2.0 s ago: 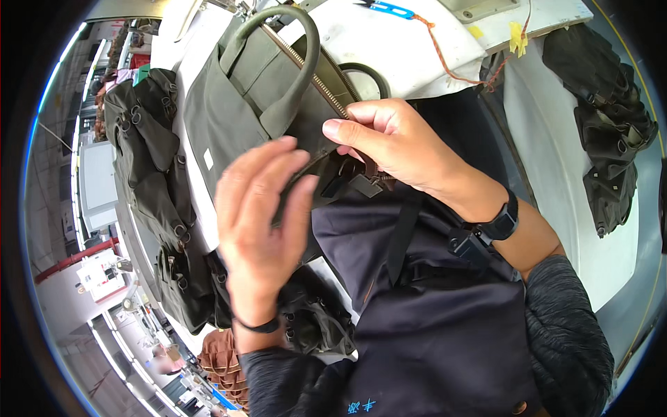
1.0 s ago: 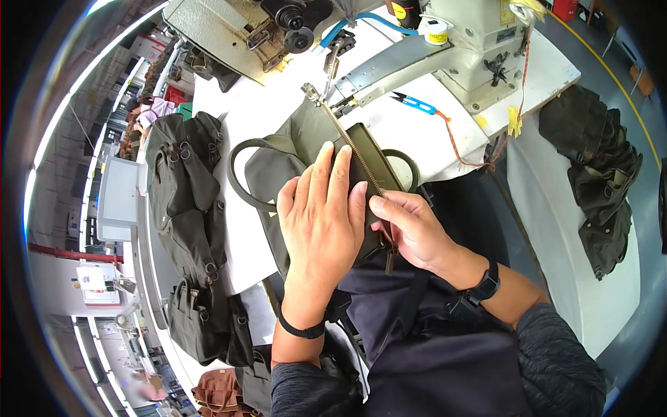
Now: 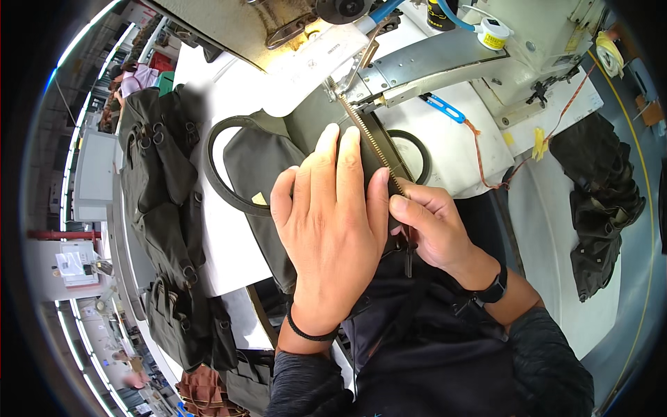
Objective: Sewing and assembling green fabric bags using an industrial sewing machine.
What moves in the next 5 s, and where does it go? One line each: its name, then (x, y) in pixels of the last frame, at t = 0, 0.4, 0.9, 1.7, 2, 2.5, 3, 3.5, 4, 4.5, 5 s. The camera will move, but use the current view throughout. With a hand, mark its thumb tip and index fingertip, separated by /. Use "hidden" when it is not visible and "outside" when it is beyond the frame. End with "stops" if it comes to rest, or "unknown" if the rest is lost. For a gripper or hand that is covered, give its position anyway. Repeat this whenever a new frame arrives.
olive green fabric bag with zipper and handles: (302, 172) (287, 160) (277, 154) (284, 148) (277, 142) (269, 130) (262, 116) (262, 118) (263, 125) stops
left hand: (377, 174)/(350, 134) (367, 154)/(347, 117) (359, 160)/(348, 120) (359, 172)/(344, 133) (350, 165)/(340, 145) (335, 151)/(338, 137) (324, 127)/(327, 110) (328, 114)/(325, 102) stops
right hand: (394, 201)/(374, 210) (388, 183)/(367, 191) (378, 163)/(359, 171) (359, 140)/(359, 162) (359, 135)/(362, 152) (356, 126)/(346, 143) (349, 108)/(343, 127) stops

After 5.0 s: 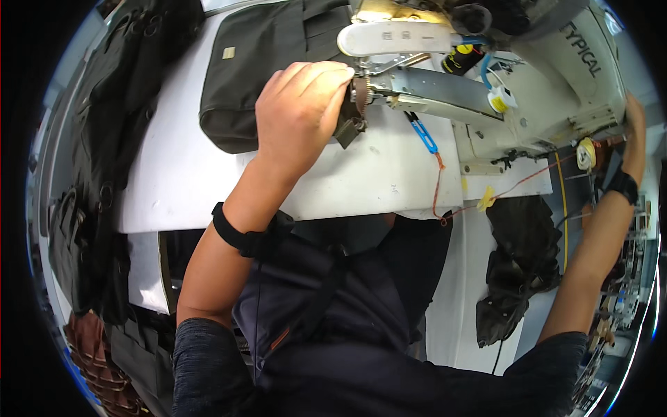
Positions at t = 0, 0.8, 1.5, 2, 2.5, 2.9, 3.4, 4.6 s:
olive green fabric bag with zipper and handles: (276, 68) (282, 65) (280, 65) (274, 54) (280, 47) (286, 92) (280, 97) (296, 182)
left hand: (341, 86)/(348, 76) (338, 83)/(346, 74) (339, 82)/(348, 74) (345, 89)/(350, 79) (344, 93)/(346, 76) (340, 69)/(364, 41) (335, 59)/(356, 47) (316, 73)/(318, 59)
right hand: (619, 84)/(610, 88) (625, 118)/(616, 110) (623, 127)/(613, 119) unknown

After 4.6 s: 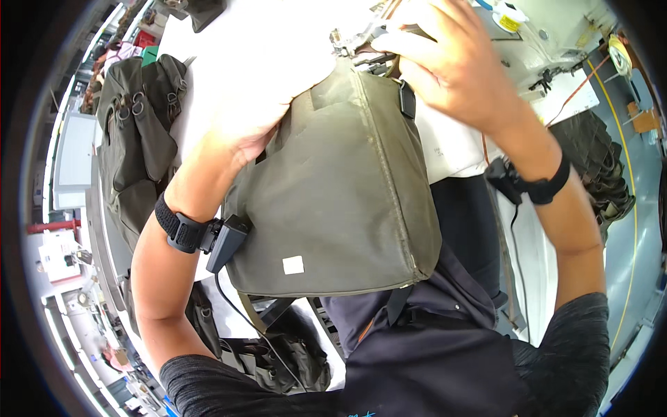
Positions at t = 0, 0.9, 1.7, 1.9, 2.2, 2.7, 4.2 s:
olive green fabric bag with zipper and handles: (333, 182) (327, 181) (337, 186) (343, 183) (345, 181) (355, 168) (356, 167)
left hand: (303, 71)/(299, 56) (328, 68)/(328, 54) (346, 91)/(327, 62) (350, 101)/(323, 51) (351, 89)/(324, 38) (339, 76)/(317, 49) (317, 80)/(301, 45)
right hand: (402, 62)/(385, 40) (433, 90)/(436, 77) (375, 97)/(356, 101) (372, 100)/(360, 99) (375, 88)/(362, 92) (379, 53)/(402, 12) (377, 46)/(385, 44)

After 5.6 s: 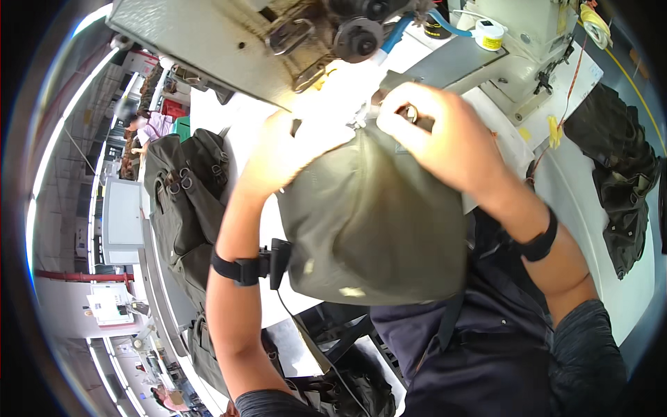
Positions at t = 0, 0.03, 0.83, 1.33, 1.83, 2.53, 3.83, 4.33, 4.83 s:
olive green fabric bag with zipper and handles: (370, 214) (363, 216) (317, 172) (310, 163) (309, 174) (334, 186) (316, 181) (322, 174) (316, 173)
left hand: (335, 138)/(327, 109) (329, 135)/(323, 107) (352, 216)/(342, 167) (360, 199)/(344, 157) (369, 191)/(356, 148) (363, 119)/(351, 130) (364, 167)/(354, 147) (406, 305)/(403, 303) (372, 274)/(389, 276)
right hand: (387, 120)/(388, 115) (386, 124)/(387, 117) (369, 189)/(370, 183) (375, 186)/(373, 161) (376, 177)/(373, 172) (385, 176)/(386, 182) (385, 167)/(368, 147) (373, 158)/(373, 157) (362, 156)/(369, 163)

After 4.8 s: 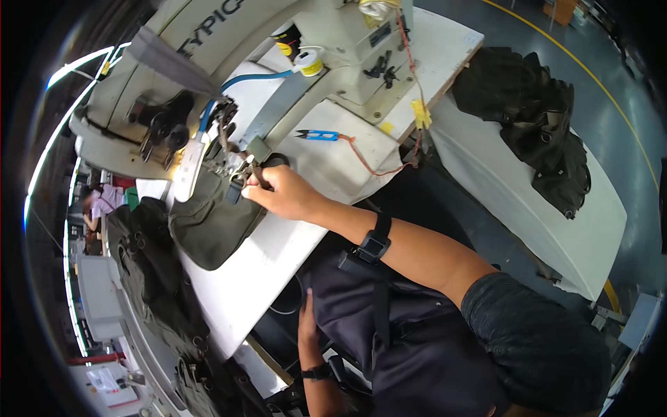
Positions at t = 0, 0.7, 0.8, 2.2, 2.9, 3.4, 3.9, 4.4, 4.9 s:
olive green fabric bag with zipper and handles: (217, 214) (215, 216) (217, 214) (209, 207) (212, 216) (213, 217) (215, 213) (210, 202) (208, 204)
right hand: (246, 193)/(255, 197) (245, 194)/(256, 198) (245, 195)/(257, 199) (277, 187)/(270, 185) (254, 197)/(245, 191) (253, 198)/(245, 192) (249, 186)/(245, 183) (245, 177)/(243, 180) (254, 190)/(245, 188)

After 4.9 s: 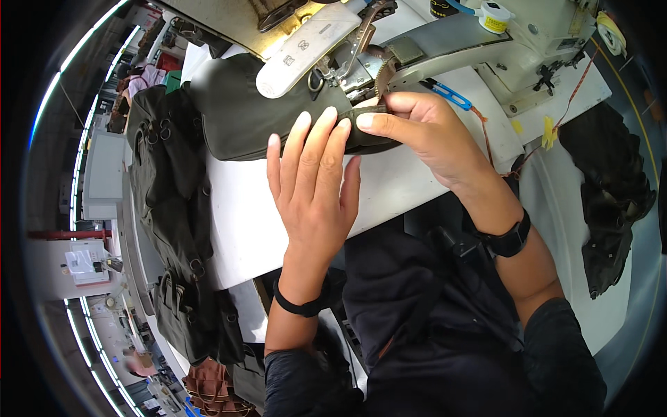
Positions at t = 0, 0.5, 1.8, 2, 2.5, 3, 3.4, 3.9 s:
olive green fabric bag with zipper and handles: (287, 113) (283, 114) (281, 100) (279, 101) (274, 108) (277, 104) (278, 101) (272, 100)
left hand: (344, 158)/(342, 126) (334, 149)/(345, 113) (323, 130)/(339, 98) (324, 128)/(340, 98) (328, 139)/(342, 99) (324, 135)/(338, 99) (323, 134)/(339, 97) (322, 142)/(334, 101)
right hand: (369, 123)/(350, 112) (368, 112)/(350, 111) (366, 54)/(352, 62) (367, 56)/(343, 64) (376, 99)/(352, 79) (379, 109)/(355, 85) (383, 97)/(352, 79) (382, 102)/(360, 84)

